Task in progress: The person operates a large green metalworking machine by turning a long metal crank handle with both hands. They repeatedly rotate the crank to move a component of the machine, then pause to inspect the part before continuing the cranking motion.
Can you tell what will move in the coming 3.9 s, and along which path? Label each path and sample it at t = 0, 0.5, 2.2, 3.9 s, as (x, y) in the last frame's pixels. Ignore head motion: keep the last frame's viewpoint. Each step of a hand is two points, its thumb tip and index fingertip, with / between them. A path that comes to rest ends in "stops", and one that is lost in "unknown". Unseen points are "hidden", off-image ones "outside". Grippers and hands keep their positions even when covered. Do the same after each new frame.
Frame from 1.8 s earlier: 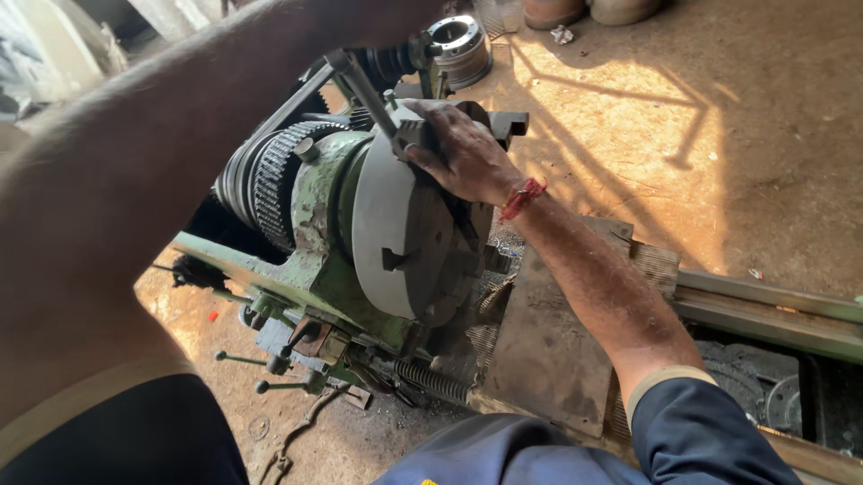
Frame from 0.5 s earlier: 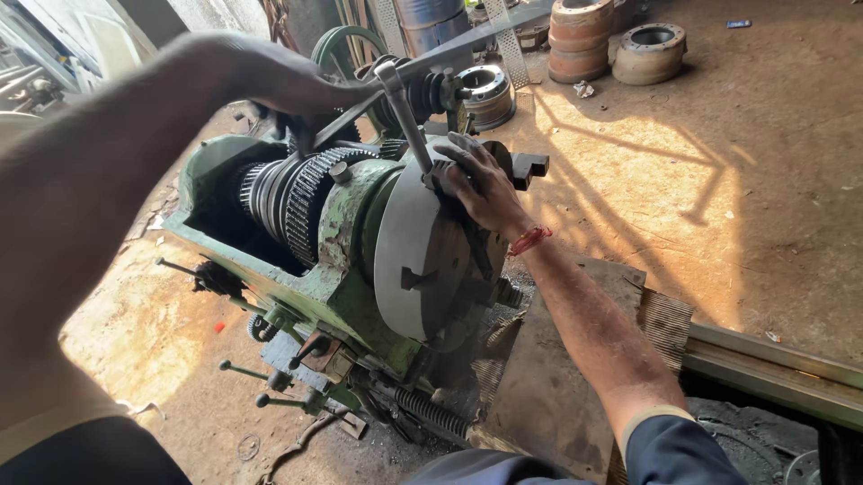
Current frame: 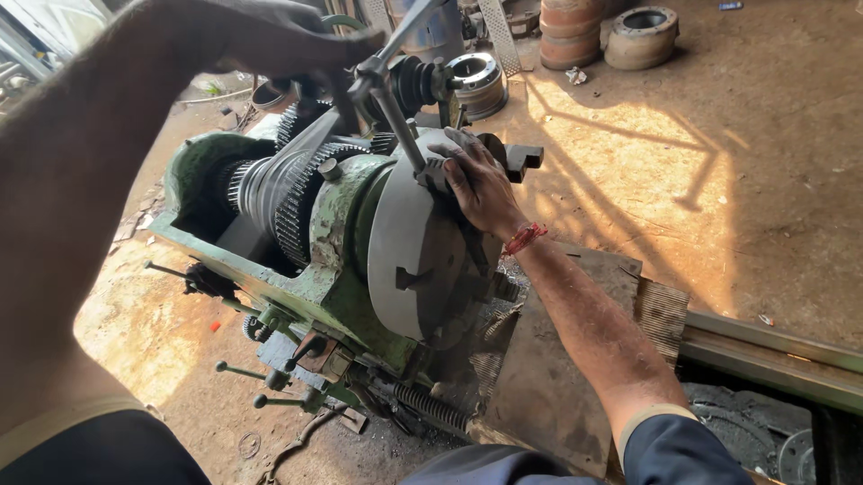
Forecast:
long T-handle steel chuck key: (369, 75) (371, 79) (371, 96) (177, 225)
stepped steel chuck jaw: (442, 175) (435, 176) (433, 184) (458, 213)
left hand: (370, 49)/(345, 106) (467, 10)/(452, 25) (408, 99)/(412, 82) (340, 210)/(327, 202)
right hand: (447, 164)/(434, 144) (445, 165)/(434, 147) (461, 181)/(452, 172) (470, 277)/(469, 262)

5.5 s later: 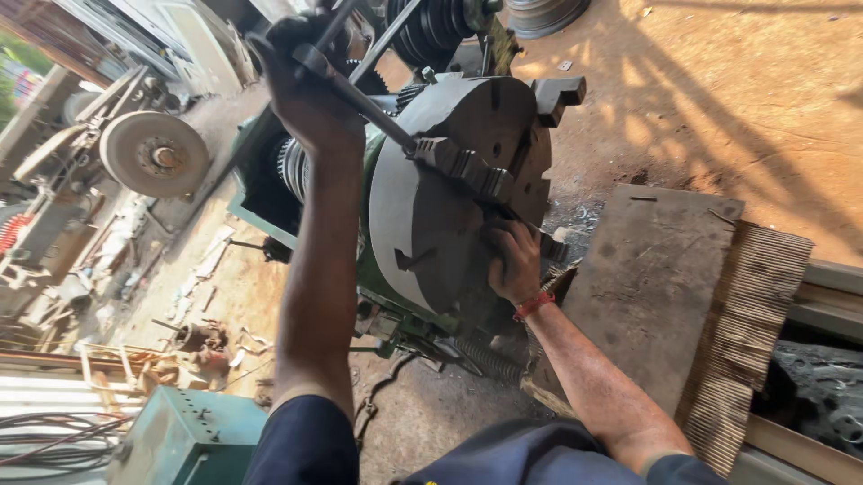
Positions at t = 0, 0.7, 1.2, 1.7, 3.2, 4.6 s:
long T-handle steel chuck key: (313, 59) (346, 85) (360, 74) (323, 70) (339, 79) (320, 101)
left hand: (274, 32)/(299, 23) (418, 43)/(420, 21) (369, 14)/(356, 70) (341, 42)/(321, 84) (355, 23)/(344, 34) (326, 26)/(330, 55)
right hand: (490, 252)/(489, 232) (491, 252)/(490, 231) (499, 252)/(497, 233) (500, 258)/(498, 238) (516, 178)/(507, 149) (521, 149)/(522, 134)

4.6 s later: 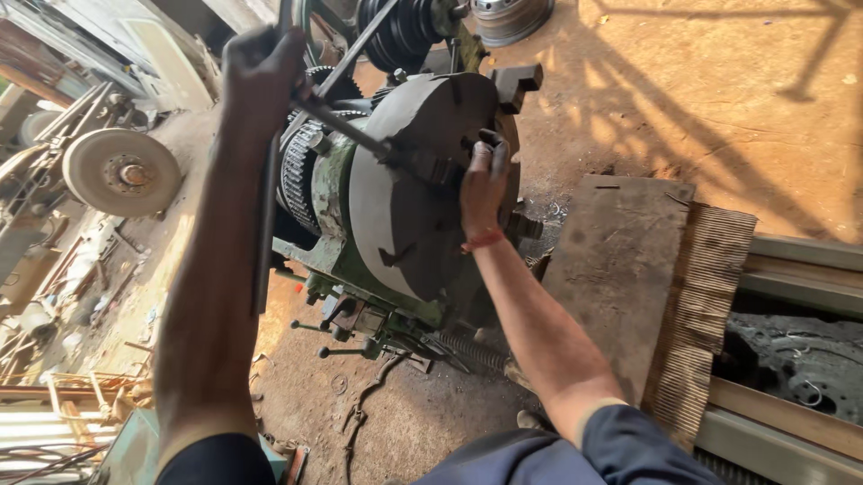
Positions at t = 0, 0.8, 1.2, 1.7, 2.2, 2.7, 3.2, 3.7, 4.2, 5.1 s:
long T-handle steel chuck key: (297, 97) (313, 305) (316, 310) (313, 304) (323, 310) (315, 318) (310, 310) (306, 319) (349, 344) (233, 106)
round grey lathe chuck: (431, 186) (446, 160) (446, 150) stops
stepped steel chuck jaw: (434, 167) (460, 203) (449, 214) stops
left hand: (301, 28)/(305, 55) (280, 294)/(294, 294) (288, 300)/(294, 296) (293, 290)/(300, 290) (295, 293)/(300, 294) (301, 308)/(294, 308) (314, 304)/(310, 307) (303, 306)/(307, 310) (359, 347)/(351, 334) (247, 109)/(227, 79)
right hand: (487, 142)/(487, 129) (502, 175)/(498, 164) (482, 187)/(488, 173) (478, 203)/(475, 177) (476, 202)/(471, 182) (477, 205)/(470, 186) (477, 201)/(469, 180) (474, 194)/(468, 181) (465, 190)/(466, 174) (509, 153)/(505, 140)

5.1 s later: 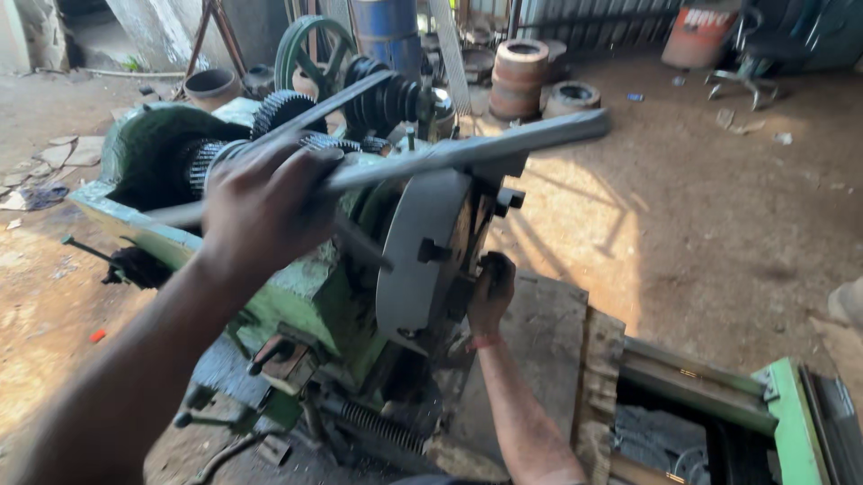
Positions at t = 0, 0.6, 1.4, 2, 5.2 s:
long T-handle steel chuck key: (317, 186) (484, 45) (458, 63) (433, 146) (357, 314)
round grey lathe chuck: (438, 242) (438, 242) (438, 242) (436, 266) (428, 280)
stepped steel chuck jaw: (499, 162) (499, 162) (499, 162) (499, 162) (483, 261)
left hand: (328, 191)/(329, 161) (506, 42)/(508, 36) (495, 31)/(485, 43) (456, 139)/(449, 133) (369, 317)/(369, 307)
right hand: (492, 269)/(490, 258) (491, 259)/(485, 253) (502, 253)/(504, 248) (491, 268)/(491, 257) (459, 270)/(464, 248)

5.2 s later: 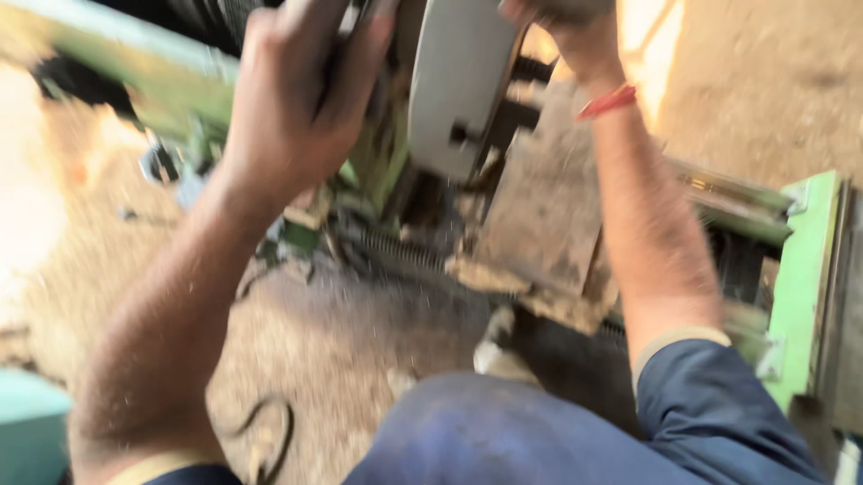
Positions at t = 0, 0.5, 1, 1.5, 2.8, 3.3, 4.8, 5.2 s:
long T-handle steel chuck key: (353, 16) outside outside outside outside outside outside outside
stepped steel chuck jaw: (560, 8) outside outside outside outside outside outside outside
left hand: (372, 23)/(375, 11) outside outside (496, 111)/(520, 5) outside outside outside outside
right hand: (521, 16)/outside outside outside outside outside outside outside outside

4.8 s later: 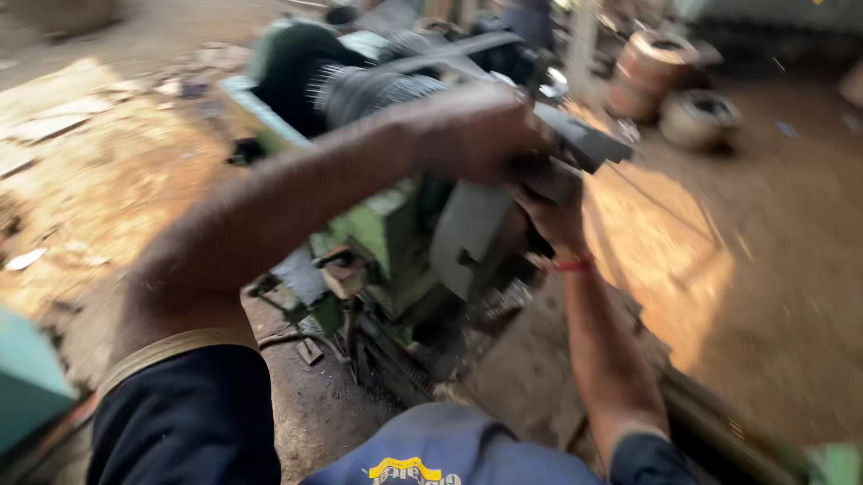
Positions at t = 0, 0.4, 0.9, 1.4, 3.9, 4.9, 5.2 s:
long T-handle steel chuck key: (499, 135) (522, 109) (474, 109) (500, 120) (493, 144) (475, 128) (472, 105)
stepped steel chuck jaw: (546, 178) (553, 182) (540, 185) (537, 185) (653, 344) (538, 170) (538, 162)
left hand: (523, 175)/(529, 151) (542, 117)/(537, 65) (496, 92)/(484, 92) (511, 136)/(508, 126) (488, 135)/(473, 125) (526, 94)/(530, 83) (539, 117)/(525, 82)
right hand: (509, 187)/(528, 172) (516, 191)/(540, 165) (504, 191)/(526, 167) (506, 194)/(532, 167) (655, 366)/(637, 346) (516, 192)/(553, 155) (515, 184)/(554, 140)

